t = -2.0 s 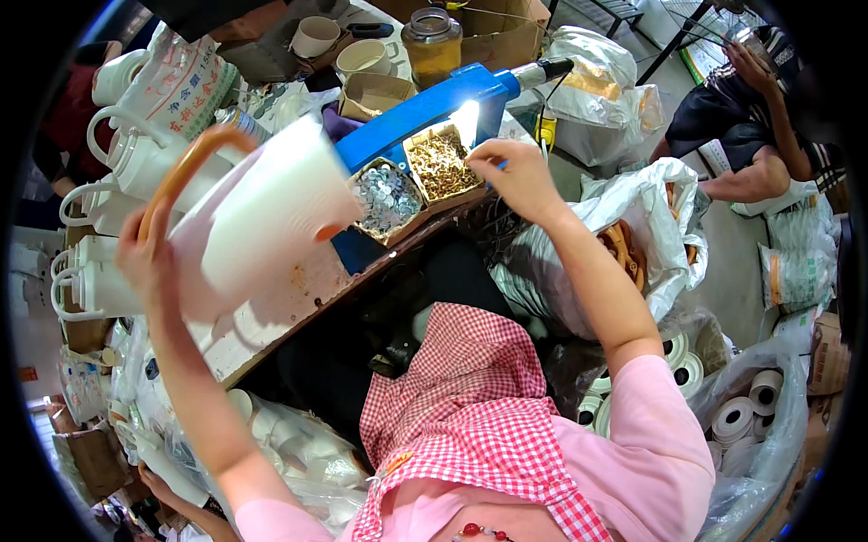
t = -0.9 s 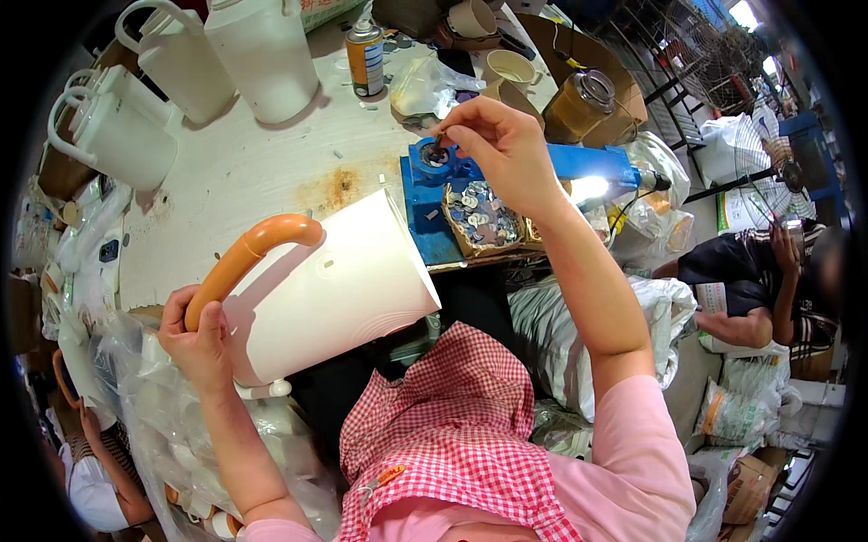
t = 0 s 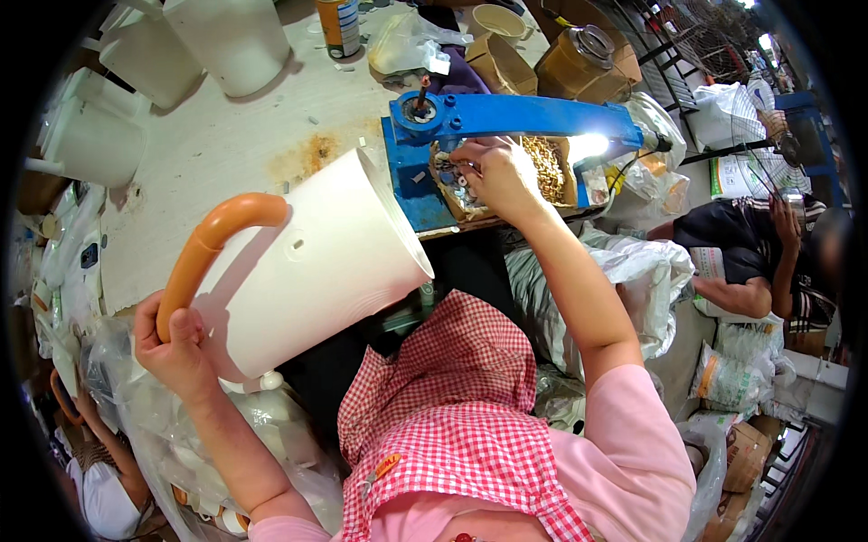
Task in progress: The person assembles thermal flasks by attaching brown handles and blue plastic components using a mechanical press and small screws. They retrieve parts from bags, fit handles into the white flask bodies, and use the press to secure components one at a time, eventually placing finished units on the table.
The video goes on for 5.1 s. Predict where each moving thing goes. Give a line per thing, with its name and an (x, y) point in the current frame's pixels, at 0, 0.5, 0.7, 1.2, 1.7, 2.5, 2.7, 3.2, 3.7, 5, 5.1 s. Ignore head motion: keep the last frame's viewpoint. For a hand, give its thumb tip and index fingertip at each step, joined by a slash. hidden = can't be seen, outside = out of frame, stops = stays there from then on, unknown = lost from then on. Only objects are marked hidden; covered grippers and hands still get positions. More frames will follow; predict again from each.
white flask body with brown handle: (309, 271) (310, 272) (310, 270) (311, 268) (306, 156) (367, 130) (378, 142) (377, 157) (380, 155) (329, 172) (323, 172)
small metal washer: (454, 161) (474, 166) (477, 139) (426, 82) hidden hidden hidden hidden hidden hidden hidden
left hand: (173, 303)/(169, 292) (181, 302)/(173, 292) (182, 303)/(175, 295) (191, 302)/(180, 297) (176, 165)/(148, 167) (275, 74)/(256, 86) (360, 48)/(323, 53) (419, 42)/(380, 50) (411, 42)/(379, 58) (342, 70)/(332, 50) (278, 72)/(280, 52)
right hand: (464, 165)/(461, 157) (482, 169)/(479, 162) (484, 144)/(490, 142) (440, 96)/(448, 95) (423, 139)/(408, 117) (473, 118)/(450, 109) (472, 109)/(449, 107) (460, 101)/(436, 89) (450, 93)/(434, 80) (414, 107)/(411, 107) (411, 98)/(416, 82)

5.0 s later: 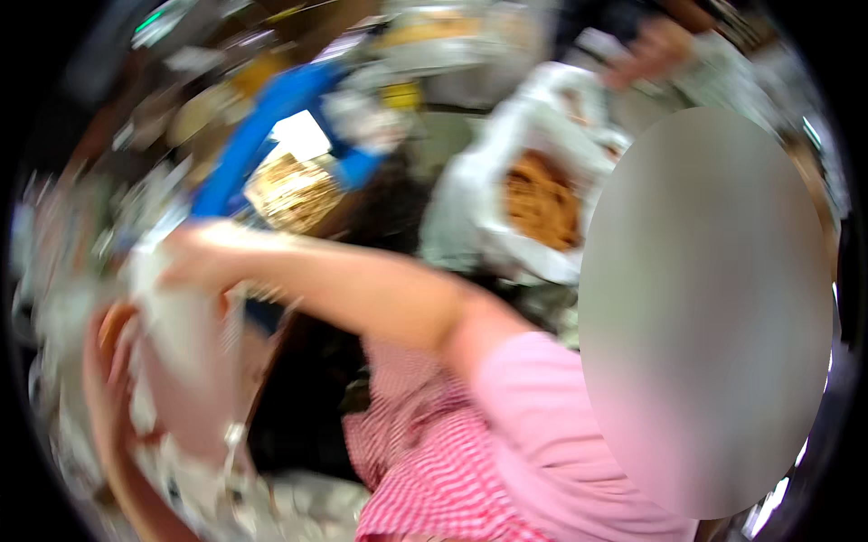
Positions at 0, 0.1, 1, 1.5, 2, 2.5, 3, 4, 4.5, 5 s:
white flask body with brown handle: (187, 352) (188, 355) (396, 453) (312, 485) (275, 455) (302, 468) (305, 472) (350, 430) (250, 534) (163, 508)
white threaded base cap: hidden hidden hidden (517, 170) (472, 231) (344, 261) (374, 269) (404, 298) (315, 344) (196, 462)
left hand: (131, 311)/(127, 288) (118, 343)/(114, 319) (392, 409)/(359, 386) (333, 443)/(304, 420) (321, 453)/(297, 436) (362, 468)/(320, 445) (370, 479)/(331, 458) (418, 460)/(380, 448) (265, 529)/(240, 520) (194, 493)/(186, 481)
right hand: (181, 270)/(194, 253) (163, 283)/(169, 252) (487, 222)/(483, 209) (478, 213)/(472, 202) (472, 241)/(480, 207) (401, 376)/(322, 297) (419, 382)/(352, 292) (247, 319)/(242, 296) (400, 149)/(367, 182) (389, 226)/(381, 236)

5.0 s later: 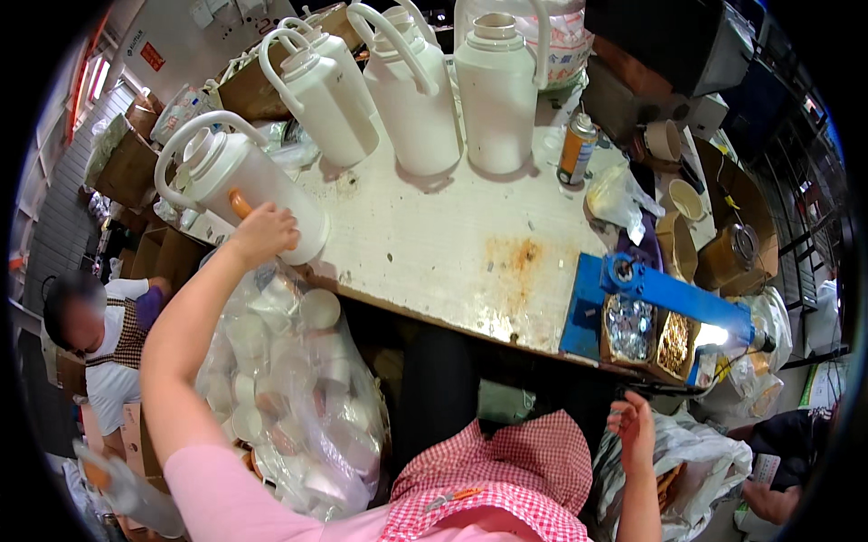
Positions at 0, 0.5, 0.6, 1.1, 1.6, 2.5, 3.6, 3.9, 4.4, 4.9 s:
white flask body with brown handle: (251, 196) (275, 211) stops
white flask body: (414, 106) (406, 110) (392, 140) (482, 438) (482, 440) (493, 438) (490, 444) (490, 438) (491, 436) (497, 436)
small brass screw: hidden hidden hidden hidden (670, 321) (633, 245) stops
left hand: (282, 239)/(294, 228) (350, 87)/(360, 61) (323, 116)/(319, 86) (405, 426)/(405, 402) (419, 420)/(416, 384) (432, 410)/(432, 380) (424, 440)/(433, 383) (441, 430)/(434, 376) stops
right hand: (644, 403)/(624, 393) (483, 389)/(477, 366) (486, 376)/(491, 347) (578, 439)/(572, 434) (670, 322)/(673, 315) (648, 250)/(645, 240) (632, 332)/(633, 328) (628, 316)/(625, 307) (625, 316)/(625, 308) (637, 318)/(639, 314)

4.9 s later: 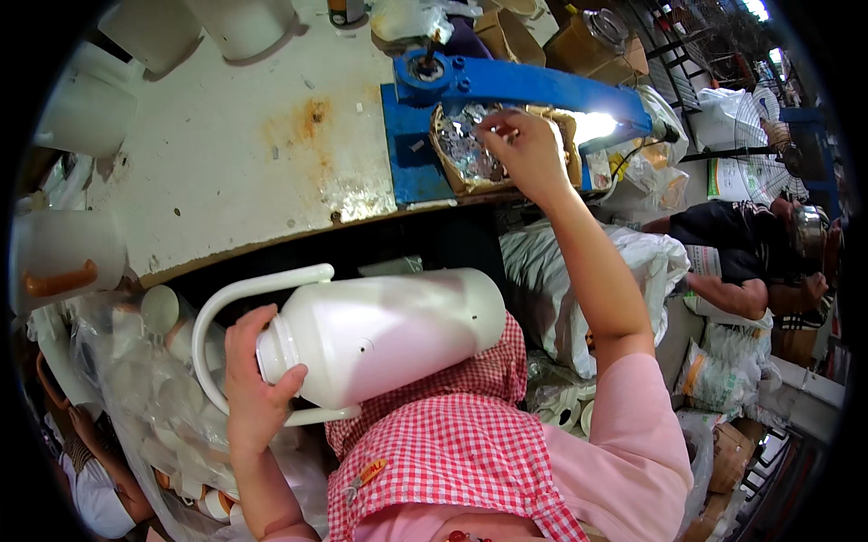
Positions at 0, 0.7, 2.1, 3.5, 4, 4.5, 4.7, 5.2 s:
white flask body: (387, 336) (383, 331) (467, 89) (445, 86) (418, 59) (439, 62) (452, 67) (512, 102)
brown plastic handle: hidden hidden hidden hidden (572, 290) (633, 321) (651, 319) (693, 176)
small metal washer: (476, 130) (430, 39) hidden hidden hidden hidden hidden hidden
left hand: (307, 370)/(271, 314) (305, 354)/(270, 313) (286, 57)/(313, 55) (389, 21)/outside (341, 9)/outside (355, 12)/outside (364, 11)/outside (465, 76)/(429, 16)
right hand: (484, 134)/(485, 129) (453, 50)/(454, 45) (613, 113)/(611, 93) (652, 194)/(649, 196) (560, 286)/(559, 284) (632, 328)/(636, 316) (647, 324)/(652, 309) (665, 137)/(655, 105)

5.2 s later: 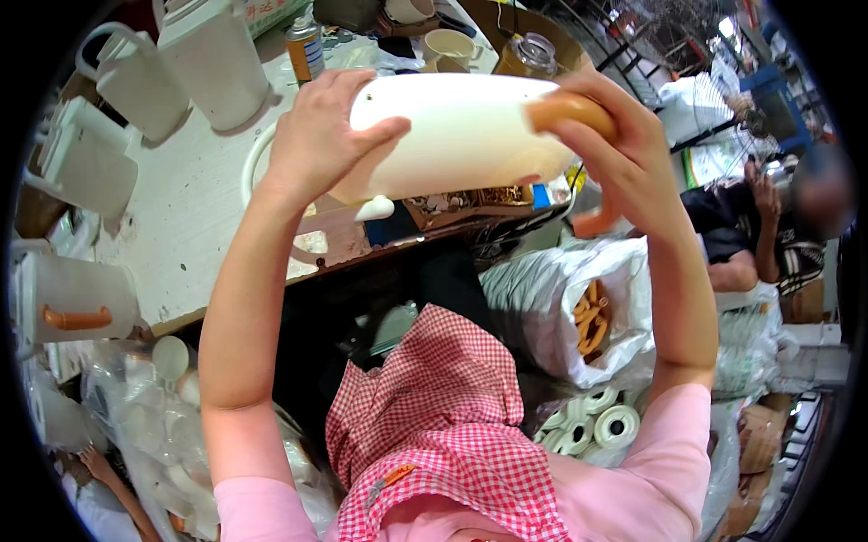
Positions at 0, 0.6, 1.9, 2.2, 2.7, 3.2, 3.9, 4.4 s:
white flask body: (448, 135) (432, 144) (434, 147) (435, 142) (441, 131) (450, 128) (241, 261) (265, 273)
brown plastic handle: (599, 149) (469, 84) (406, 79) (411, 72) (446, 70) (436, 39) (155, 235) (160, 243)
left hand: (402, 122)/(368, 77) (418, 107)/(385, 81) (411, 123)/(381, 84) (413, 111)/(381, 75) (399, 134)/(372, 92) (422, 61)/(392, 61) (157, 277)/(152, 288) (156, 296)/(156, 306)
right hand: (559, 123)/(550, 100) (400, 60)/(408, 63) (399, 99)/(392, 77) (401, 89)/(410, 67) (548, 75)/(579, 61) (570, 125)/(565, 124) (502, 187)/(509, 184) (493, 177)/(499, 170)

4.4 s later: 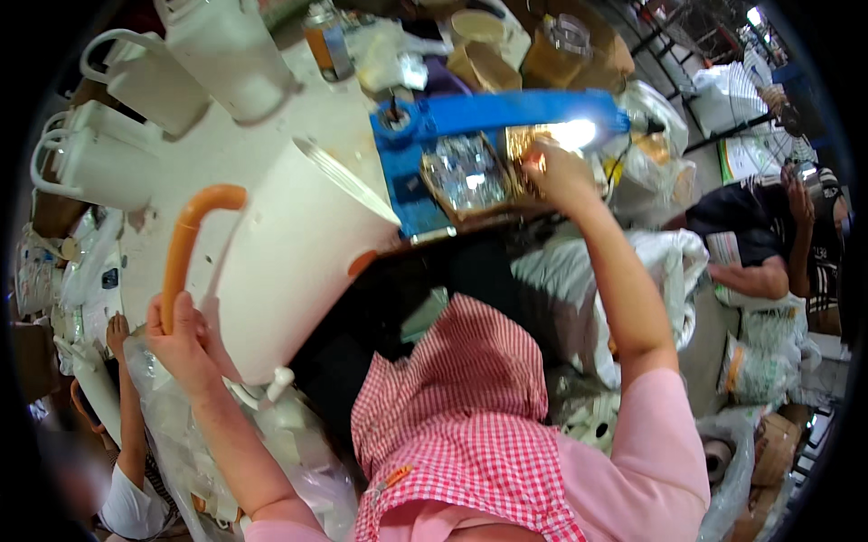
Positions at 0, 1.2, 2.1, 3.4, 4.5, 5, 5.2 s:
white flask body: (292, 264) (311, 261) (312, 266) (306, 263) (282, 240) (345, 137) (352, 134)
brown plastic handle: (183, 237) (204, 236) (211, 237) (209, 237) (163, 212) (275, 79) (281, 84)
small brass screw: (526, 160) (395, 97) (397, 93) (397, 93) (397, 93) hidden hidden
small metal washer: hidden hidden (466, 169) (396, 84) (397, 89) hidden hidden
left hand: (180, 290)/(180, 299) (198, 290)/(193, 293) (195, 291)/(191, 294) (199, 289)/(193, 294) (152, 279)/(151, 284) (251, 116)/(223, 116) (255, 124)/(229, 124)
right hand: (529, 168)/(535, 161) (405, 93)/(409, 74) (471, 173)/(470, 163) (417, 88)/(412, 84) (391, 146)/(386, 140) (465, 122)/(437, 114) (467, 126)/(440, 121)

